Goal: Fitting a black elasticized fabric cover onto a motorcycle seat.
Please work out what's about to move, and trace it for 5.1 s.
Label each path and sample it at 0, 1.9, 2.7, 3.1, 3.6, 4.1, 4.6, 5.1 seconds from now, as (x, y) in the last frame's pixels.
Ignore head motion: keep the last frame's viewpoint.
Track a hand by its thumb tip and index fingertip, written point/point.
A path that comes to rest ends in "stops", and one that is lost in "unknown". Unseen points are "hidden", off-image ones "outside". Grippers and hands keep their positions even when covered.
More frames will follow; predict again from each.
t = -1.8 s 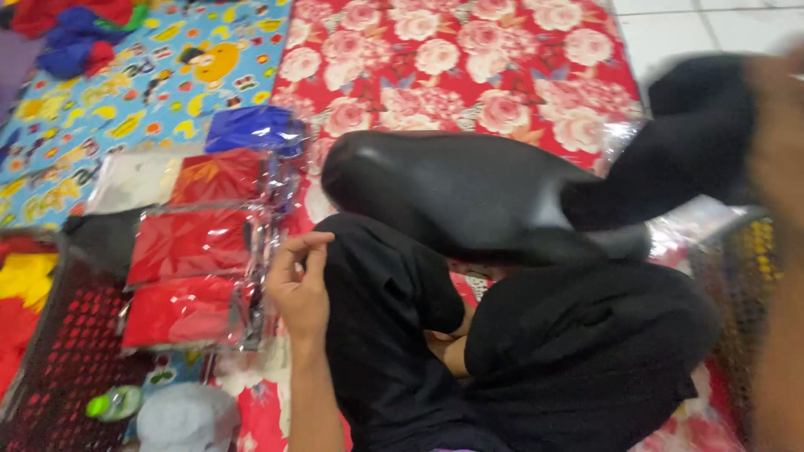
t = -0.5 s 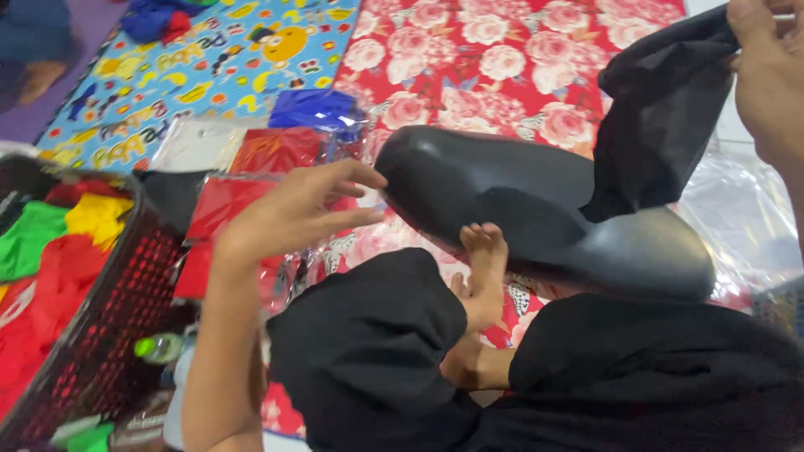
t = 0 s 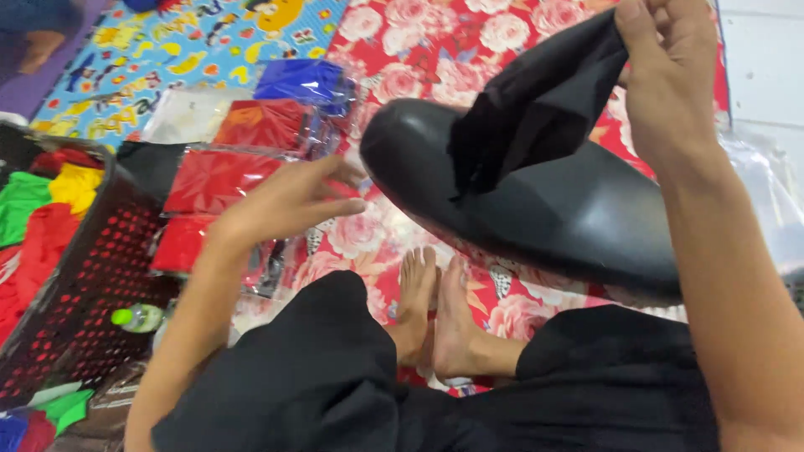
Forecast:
black elasticized fabric seat cover: (534, 103) (531, 55) (513, 144) (532, 156) (536, 158) (557, 167) (564, 174) (558, 187)
left hand: (363, 207)/(363, 178) (417, 5)/outside (346, 103)/(355, 95) (374, 152)/(371, 127) (480, 196)/(490, 169) (530, 181)/(531, 182) (532, 180)/(532, 184) (542, 190)/(539, 176)

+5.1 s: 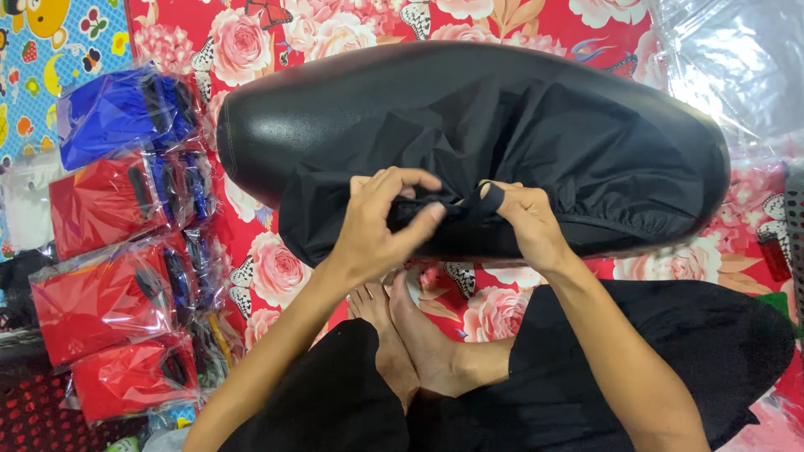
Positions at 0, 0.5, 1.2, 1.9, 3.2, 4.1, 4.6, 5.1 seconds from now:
black elasticized fabric seat cover: (477, 173) (489, 168) (482, 168) (486, 162) (484, 160) (486, 155) (488, 150) (491, 161)
left hand: (446, 212)/(436, 189) (456, 205)/(454, 199) (431, 200)/(447, 202) (446, 211)/(442, 217) (431, 201)/(429, 207) (377, 176)/(382, 185) (370, 167)/(375, 181) (401, 171)/(412, 175)
right hand: (486, 188)/(473, 218) (459, 207)/(461, 215) (472, 215)/(467, 221) (464, 212)/(467, 206) (507, 172)/(499, 187) (566, 157)/(545, 181) (578, 142)/(558, 166) (519, 188)/(496, 186)

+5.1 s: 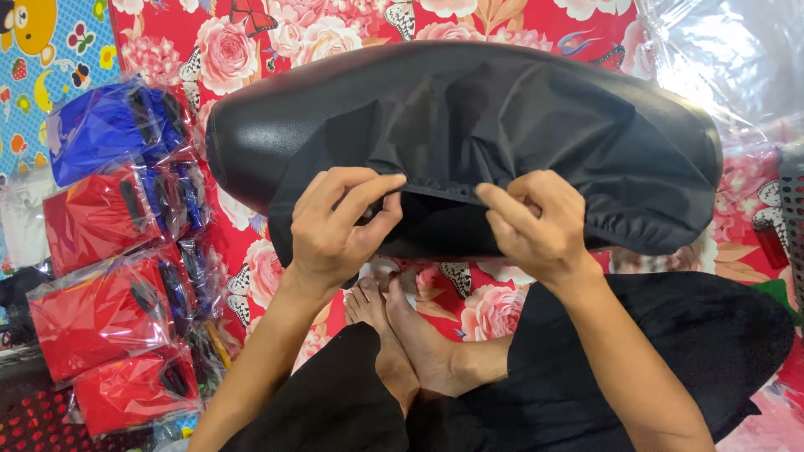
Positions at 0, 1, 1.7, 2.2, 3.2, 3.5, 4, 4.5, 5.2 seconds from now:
black elasticized fabric seat cover: (477, 163) (503, 189) (499, 187) (499, 188) (479, 192) (483, 191) (463, 185) (452, 192) (430, 181)
left hand: (387, 177)/(398, 181) (456, 230)/(466, 194) (445, 212)/(447, 208) (446, 209)/(455, 204) (381, 185)/(384, 213) (379, 187)/(384, 211) (381, 200)/(401, 184) (417, 214)/(420, 218) (364, 198)/(368, 209)
right hand: (508, 188)/(485, 188) (487, 205)/(487, 209) (475, 206)/(468, 211) (473, 210)/(466, 207) (515, 190)/(506, 167) (516, 187)/(512, 165) (520, 175)/(505, 175) (484, 186)/(486, 215) (530, 166)/(524, 194)

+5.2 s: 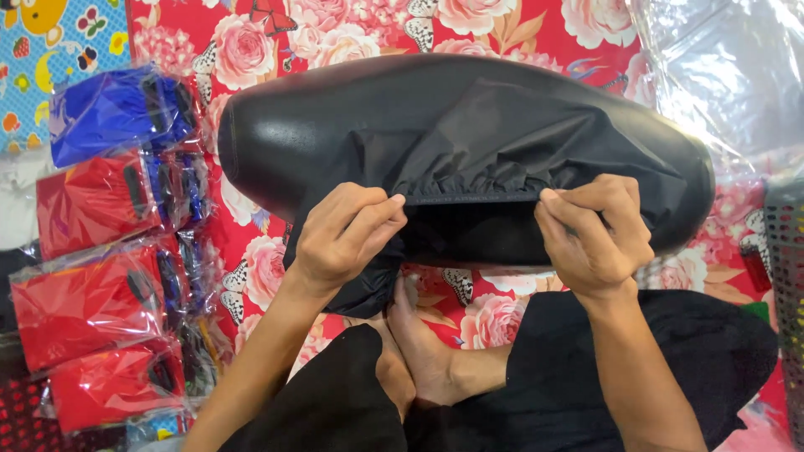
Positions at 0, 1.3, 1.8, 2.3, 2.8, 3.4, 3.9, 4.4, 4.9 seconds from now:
black elasticized fabric seat cover: (459, 182) (447, 190) (451, 193) (447, 188) (427, 187) (462, 186) (421, 188) (424, 195) (418, 203)
left hand: (395, 194)/(396, 205) (402, 188)/(404, 207) (406, 219)/(412, 213) (452, 205)/(448, 212) (399, 206)/(388, 220) (389, 189)/(401, 197) (383, 198)/(391, 197) (413, 205)/(422, 213) (429, 216)/(431, 206)
right hand: (554, 175)/(545, 201) (536, 196)/(525, 211) (518, 209)/(513, 197) (502, 221)/(497, 229) (566, 177)/(551, 206) (601, 176)/(579, 197) (579, 181)/(565, 207) (522, 195)/(515, 207) (519, 207)/(514, 208)

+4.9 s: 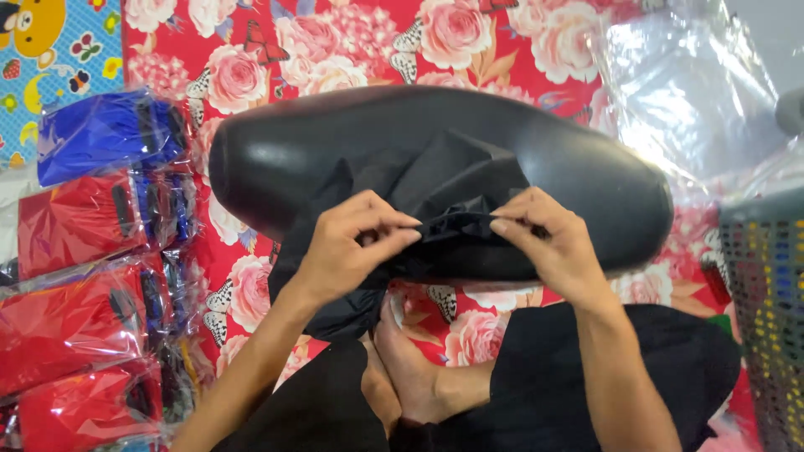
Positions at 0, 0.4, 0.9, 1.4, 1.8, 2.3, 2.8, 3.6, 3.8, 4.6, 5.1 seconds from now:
black elasticized fabric seat cover: (402, 220) (397, 214) (424, 212) (416, 217) (411, 221) (403, 229) (393, 225) (414, 220) (402, 226) (408, 223) (395, 225)
left hand: (413, 231)/(414, 222) (429, 253)/(431, 230) (417, 230)/(420, 238) (385, 205)/(383, 218) (383, 208)/(393, 208) (380, 207)/(383, 226) (401, 227)/(411, 218) (403, 223)/(404, 233) (387, 216)/(386, 230) (400, 213)/(408, 211) (380, 199)/(387, 211)
right hand: (496, 223)/(492, 224) (505, 218)/(495, 232) (516, 208)/(513, 229) (522, 202)/(519, 220) (496, 210)/(484, 210) (503, 201)/(493, 220) (476, 222)/(473, 213) (516, 216)/(502, 222) (526, 199)/(508, 215) (496, 201)/(490, 195) (507, 192)/(506, 216)

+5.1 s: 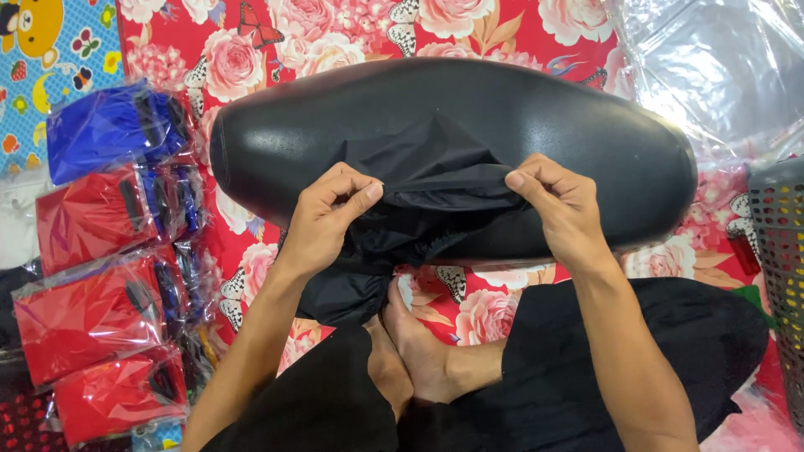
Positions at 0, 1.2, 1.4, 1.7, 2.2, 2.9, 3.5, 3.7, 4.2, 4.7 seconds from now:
black elasticized fabric seat cover: (396, 211) (397, 203) (401, 201) (458, 191) (443, 197) (445, 205) (438, 204) (438, 207) (457, 195) (470, 177)
left hand: (378, 186)/(386, 197) (430, 227)/(428, 234) (406, 212)/(401, 226) (381, 211)/(374, 231) (353, 170)/(359, 189) (395, 194)/(404, 190) (376, 184)/(381, 182) (402, 197)/(406, 187) (431, 243)/(408, 238) (397, 213)/(393, 214)
right hand: (512, 171)/(512, 197) (474, 222)/(476, 231) (506, 203)/(499, 209) (569, 201)/(552, 207) (540, 152)/(526, 163) (495, 188)/(486, 186) (515, 172)/(507, 182) (492, 189)/(489, 178) (497, 229)/(494, 227) (550, 187)/(543, 194)

